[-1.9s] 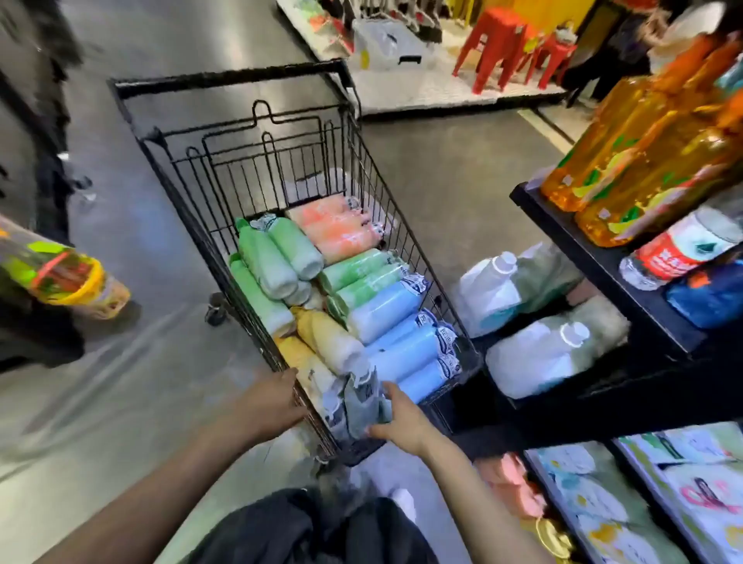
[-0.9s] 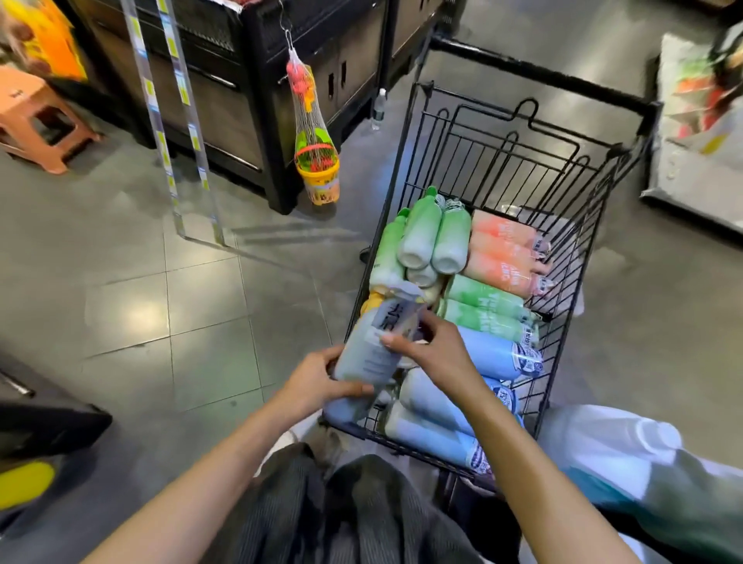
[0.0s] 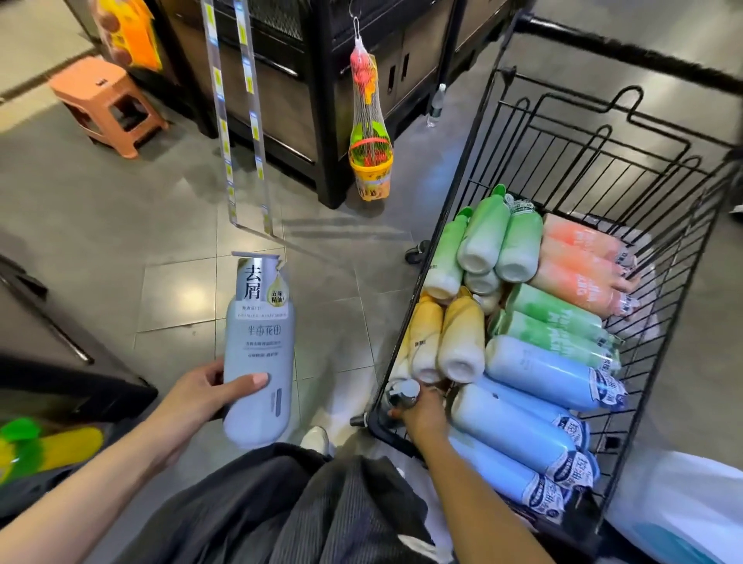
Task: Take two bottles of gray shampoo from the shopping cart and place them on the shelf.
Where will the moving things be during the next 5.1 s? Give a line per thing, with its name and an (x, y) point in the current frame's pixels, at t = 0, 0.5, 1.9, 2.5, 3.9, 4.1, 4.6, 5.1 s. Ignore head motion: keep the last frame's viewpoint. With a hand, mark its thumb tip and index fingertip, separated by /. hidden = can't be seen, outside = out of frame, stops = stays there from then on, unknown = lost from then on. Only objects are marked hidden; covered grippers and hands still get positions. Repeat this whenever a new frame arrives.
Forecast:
gray shampoo pump bottle: (259, 358) (360, 374) hidden hidden hidden hidden hidden hidden
gray shampoo pump bottle: (401, 397) (497, 387) hidden hidden hidden hidden hidden hidden
left hand: (273, 388)/(270, 364) (363, 388)/(359, 357) unknown
right hand: (392, 410)/(401, 388) (503, 379)/(535, 360) unknown

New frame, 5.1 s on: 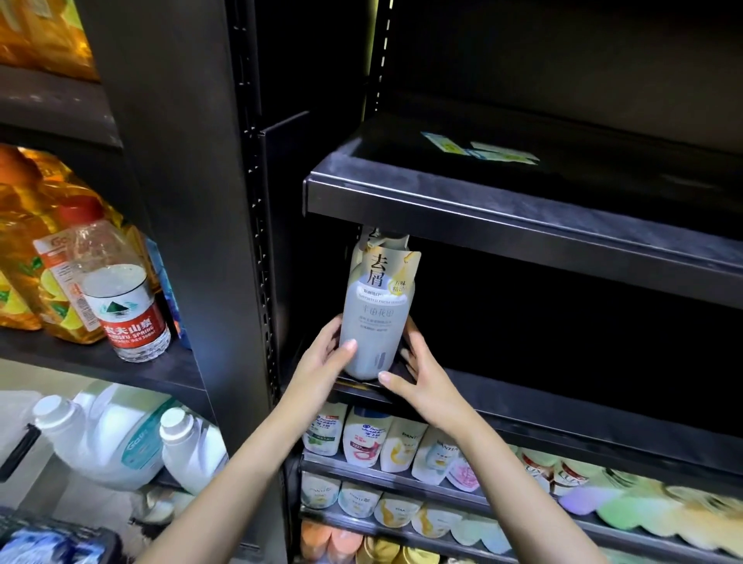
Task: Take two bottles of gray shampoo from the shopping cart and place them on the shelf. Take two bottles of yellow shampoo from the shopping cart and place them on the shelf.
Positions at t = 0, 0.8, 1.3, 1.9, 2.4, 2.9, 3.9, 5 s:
gray shampoo pump bottle: (376, 319) (366, 295) stops
left hand: (360, 344)/(356, 316) (350, 343)/(342, 300) (306, 487)/(289, 418) outside outside outside outside unknown
right hand: (378, 377)/(398, 318) (365, 345)/(372, 310) (377, 450)/(379, 393) outside outside outside outside outside

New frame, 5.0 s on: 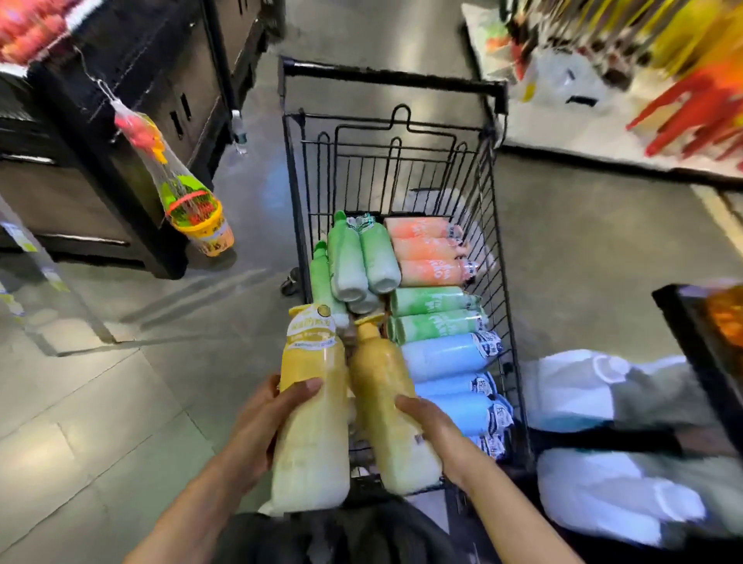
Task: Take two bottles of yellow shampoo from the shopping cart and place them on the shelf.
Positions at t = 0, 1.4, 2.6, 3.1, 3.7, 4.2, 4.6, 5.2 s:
yellow shampoo pump bottle: (312, 413) hidden hidden hidden hidden hidden hidden outside

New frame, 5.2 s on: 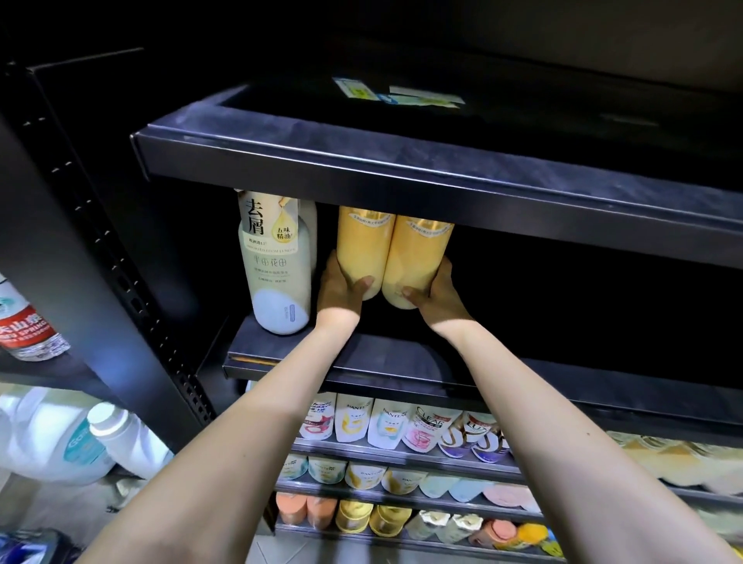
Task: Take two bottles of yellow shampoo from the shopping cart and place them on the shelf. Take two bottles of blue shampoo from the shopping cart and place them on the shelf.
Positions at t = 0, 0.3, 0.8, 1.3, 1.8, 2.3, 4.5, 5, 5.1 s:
left hand: (370, 278)/(336, 252) (367, 279)/(339, 257) (323, 441)/(297, 387) outside outside outside unknown
right hand: (396, 287)/(428, 253) (403, 287)/(427, 254) (369, 420)/(367, 373) outside outside outside outside outside outside

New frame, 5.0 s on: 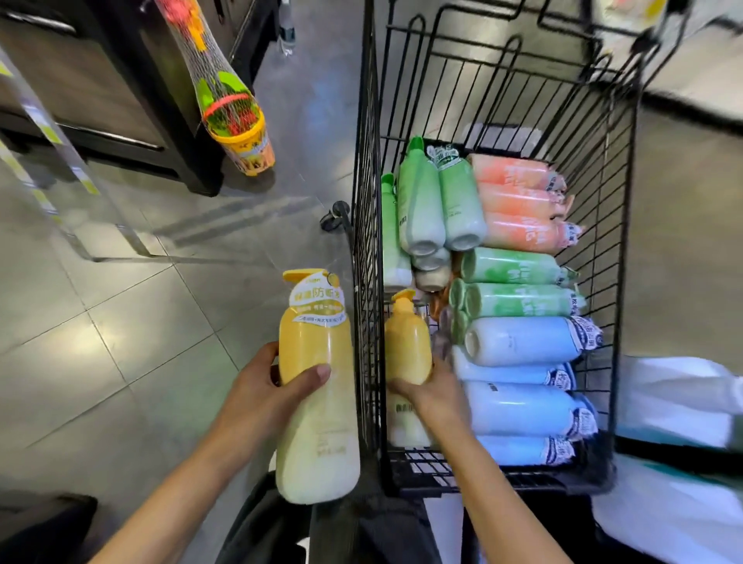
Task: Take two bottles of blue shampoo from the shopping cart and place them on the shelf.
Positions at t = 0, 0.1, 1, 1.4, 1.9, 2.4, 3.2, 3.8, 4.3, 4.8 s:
yellow shampoo pump bottle: (317, 393) (319, 397) outside outside hidden hidden hidden hidden hidden hidden
yellow shampoo pump bottle: (409, 372) (423, 381) outside hidden hidden hidden hidden hidden hidden hidden
right hand: (388, 381)/(414, 365) (407, 388)/(431, 367) unknown

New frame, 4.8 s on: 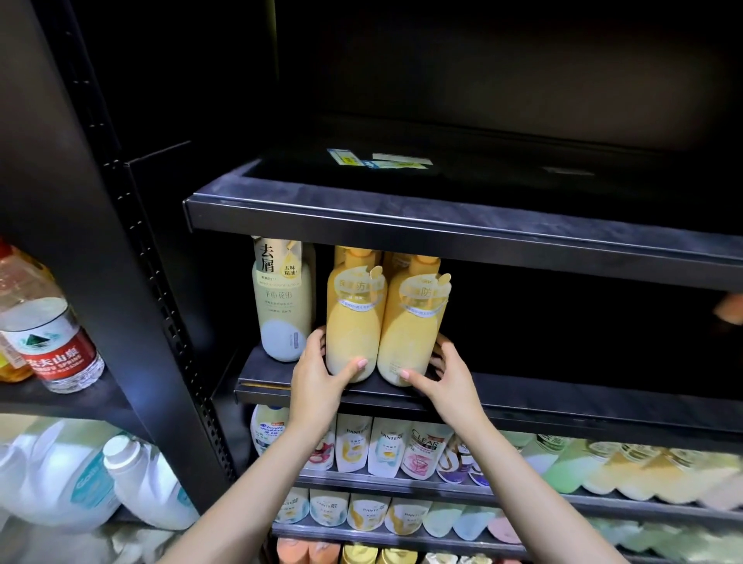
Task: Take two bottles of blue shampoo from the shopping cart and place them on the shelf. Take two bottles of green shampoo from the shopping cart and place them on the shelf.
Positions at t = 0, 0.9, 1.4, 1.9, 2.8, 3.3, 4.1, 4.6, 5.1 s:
yellow shampoo pump bottle: (354, 316) (350, 307) (355, 300) stops
yellow shampoo pump bottle: (412, 323) (404, 314) (408, 307) stops
left hand: (366, 359)/(328, 329) (359, 351)/(333, 347) outside/(157, 523) outside outside outside outside outside outside
right hand: (398, 374)/(424, 334) (395, 360)/(413, 359) (258, 549)/(258, 498) outside outside outside outside outside outside

